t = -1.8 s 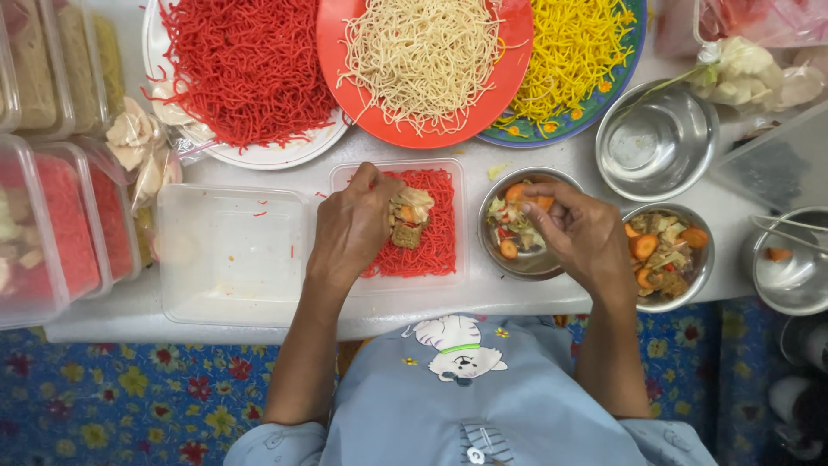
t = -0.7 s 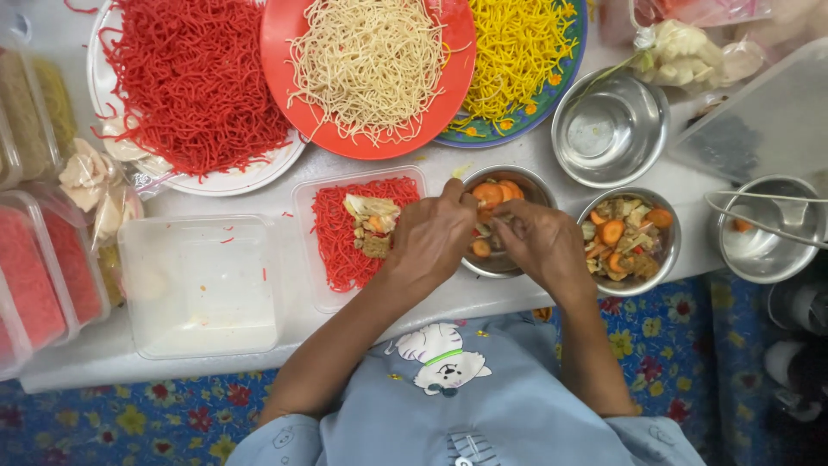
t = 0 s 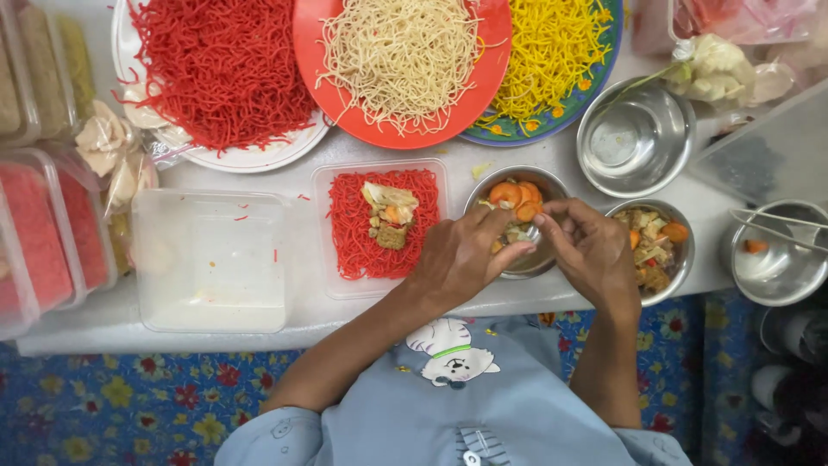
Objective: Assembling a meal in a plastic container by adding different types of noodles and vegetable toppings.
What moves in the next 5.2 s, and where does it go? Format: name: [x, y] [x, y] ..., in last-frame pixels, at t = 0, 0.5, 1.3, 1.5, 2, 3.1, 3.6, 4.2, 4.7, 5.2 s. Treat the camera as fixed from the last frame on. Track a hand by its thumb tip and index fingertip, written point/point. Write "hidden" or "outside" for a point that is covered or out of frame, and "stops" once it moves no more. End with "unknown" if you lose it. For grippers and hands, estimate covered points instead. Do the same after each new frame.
small carrot slice: [505, 206] [506, 219] [351, 218] [338, 219] hidden [362, 211] [362, 207] [366, 211] [370, 214] [360, 210]
left hand: [525, 246]/[512, 220] [496, 229]/[489, 221] [344, 228]/[337, 222] [328, 228]/[324, 224] [350, 231]/[341, 231] [361, 226]/[358, 220] [357, 208]/[355, 201] [365, 224]/[364, 217] [368, 223]/[365, 213] [357, 228]/[354, 222]
right hand: [540, 220]/[540, 214] [516, 230]/[516, 222] [513, 230]/[520, 231] [518, 228]/[525, 228] [523, 241]/[525, 239] [512, 221]/[510, 214] [515, 217]/[515, 206] [508, 212]/[510, 204] [511, 210]/[515, 206] [452, 223]/[447, 213]

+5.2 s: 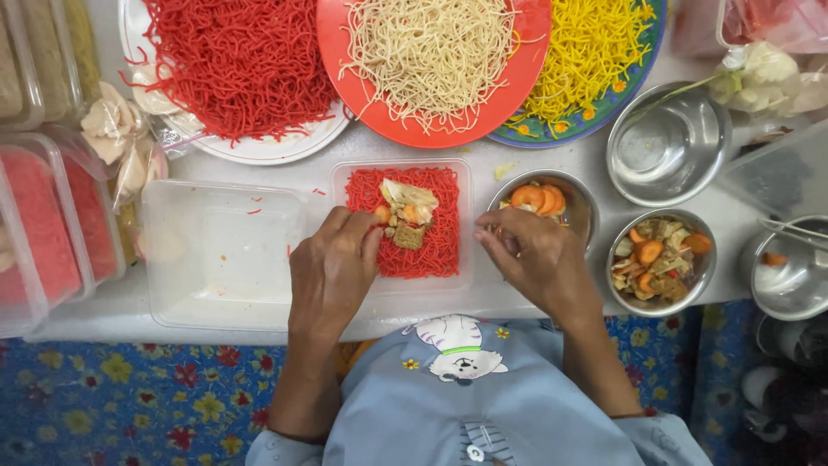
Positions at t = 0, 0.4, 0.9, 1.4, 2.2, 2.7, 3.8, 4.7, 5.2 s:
left hand: [380, 233]/[376, 226] [367, 244]/[360, 238] [361, 243]/[355, 236] [362, 250]/[355, 243] [366, 244]/[363, 231] [386, 220]/[392, 210] [452, 192]/[450, 200] [378, 216]/[372, 213] [343, 231]/[350, 220]
right hand: [480, 233]/[476, 222] [441, 241]/[435, 229] [453, 227]/[446, 211] [451, 222]/[448, 209] [449, 218]/[442, 198] [440, 213]/[429, 198] [470, 214]/[466, 175] [446, 182]/[460, 196] [429, 183]/[448, 201]

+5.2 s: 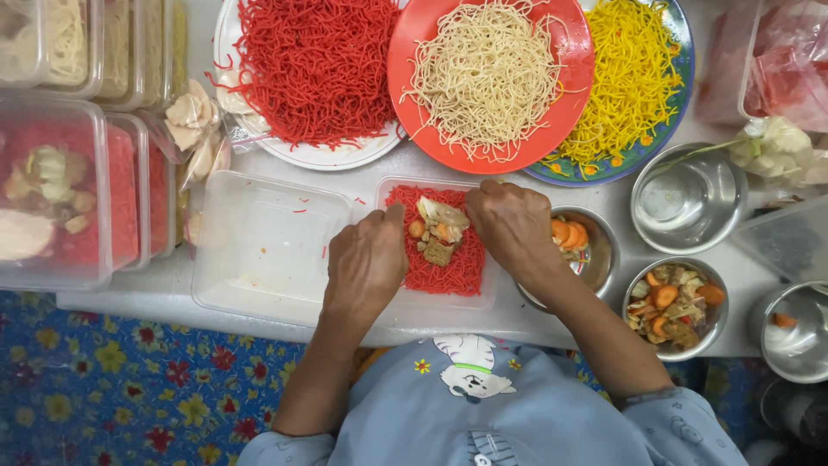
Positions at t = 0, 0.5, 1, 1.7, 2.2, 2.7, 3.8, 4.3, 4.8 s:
left hand: [389, 234]/[395, 226] [394, 238]/[398, 223] [398, 236]/[406, 219] [391, 238]/[401, 220] [395, 229]/[404, 205] [398, 272]/[389, 286] [400, 284]/[396, 299] [406, 286]/[411, 297] [409, 280]/[420, 292]
right hand: [471, 202]/[487, 220] [474, 208]/[491, 224] [472, 211]/[486, 223] [477, 209]/[492, 220] [472, 205]/[486, 215] [478, 260]/[485, 258] [465, 284]/[480, 294] [464, 285]/[478, 289] [455, 283]/[465, 294]

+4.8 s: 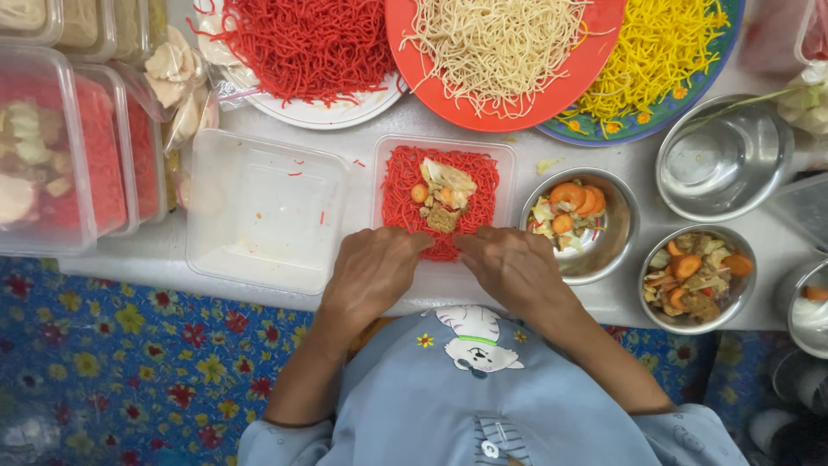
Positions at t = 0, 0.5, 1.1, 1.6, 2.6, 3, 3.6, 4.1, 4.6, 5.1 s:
left hand: [408, 248]/[421, 260] [406, 248]/[410, 258] [388, 253]/[390, 269] [379, 249]/[384, 249] [393, 236]/[392, 208] [386, 240]/[394, 236] [431, 256]/[441, 256] [404, 207]/[411, 200] [401, 200]/[414, 184] [402, 192]/[408, 173]
right hand: [458, 251]/[469, 263] [464, 256]/[481, 267] [466, 254]/[481, 263] [471, 244]/[488, 257] [482, 222]/[495, 234] [484, 225]/[495, 239] [500, 228]/[502, 225] [498, 237]/[502, 237] [493, 234]/[501, 232] [497, 222]/[497, 218]

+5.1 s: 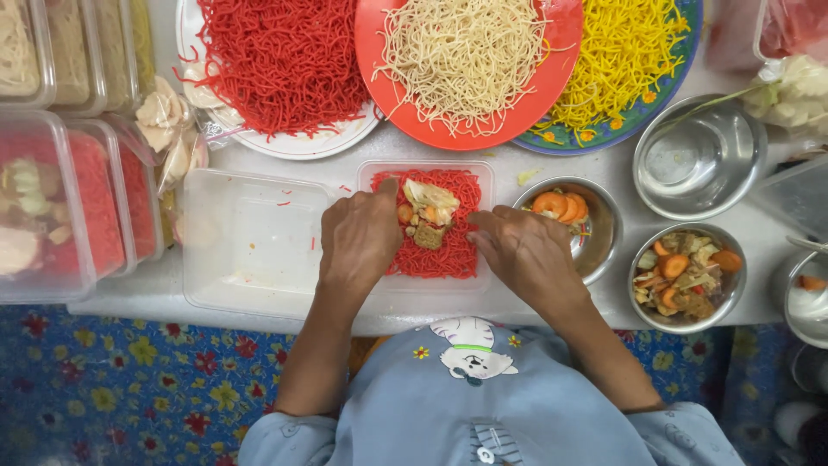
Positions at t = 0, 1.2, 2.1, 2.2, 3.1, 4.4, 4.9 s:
left hand: [383, 214]/[389, 195] [383, 218]/[386, 198] [370, 220]/[378, 197] [377, 216]/[384, 193] [377, 216]/[381, 198] [386, 252]/[382, 260] [377, 265]/[378, 272]
right hand: [476, 237]/[477, 233] [470, 198]/[480, 215] [461, 184]/[477, 205] [462, 186]/[478, 207] [456, 190]/[473, 206] [460, 259]/[473, 268] [461, 260]/[475, 271]

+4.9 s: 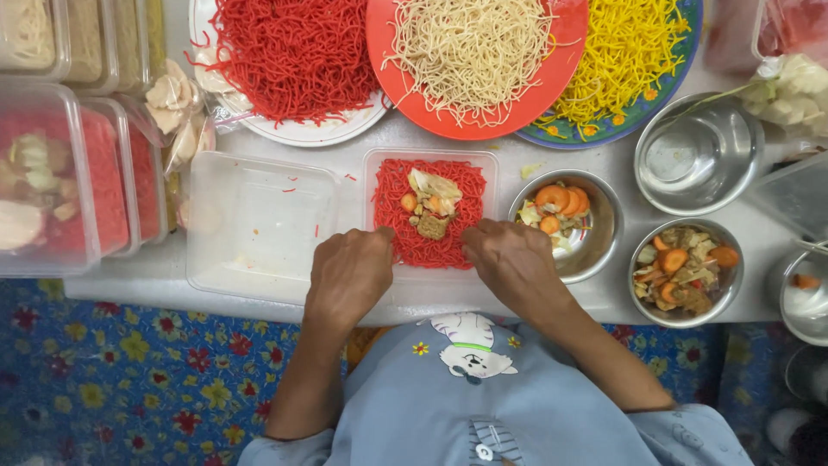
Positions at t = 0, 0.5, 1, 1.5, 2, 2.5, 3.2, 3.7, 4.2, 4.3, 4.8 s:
left hand: [383, 248]/[383, 257] [381, 258]/[379, 274] [375, 236]/[376, 209] [378, 238]/[384, 210] [380, 239]/[379, 224] [385, 246]/[386, 225] [373, 247]/[373, 252] [423, 237]/[417, 229] [441, 229]/[439, 218] stops
right hand: [466, 246]/[480, 257] [458, 253]/[475, 259] [462, 256]/[472, 262] [457, 258]/[465, 261] [459, 258]/[469, 263] [455, 258]/[468, 267] [461, 252]/[480, 267] [470, 252]/[476, 250] [598, 221]/[600, 209] [588, 220]/[593, 206] [570, 223]/[577, 193]

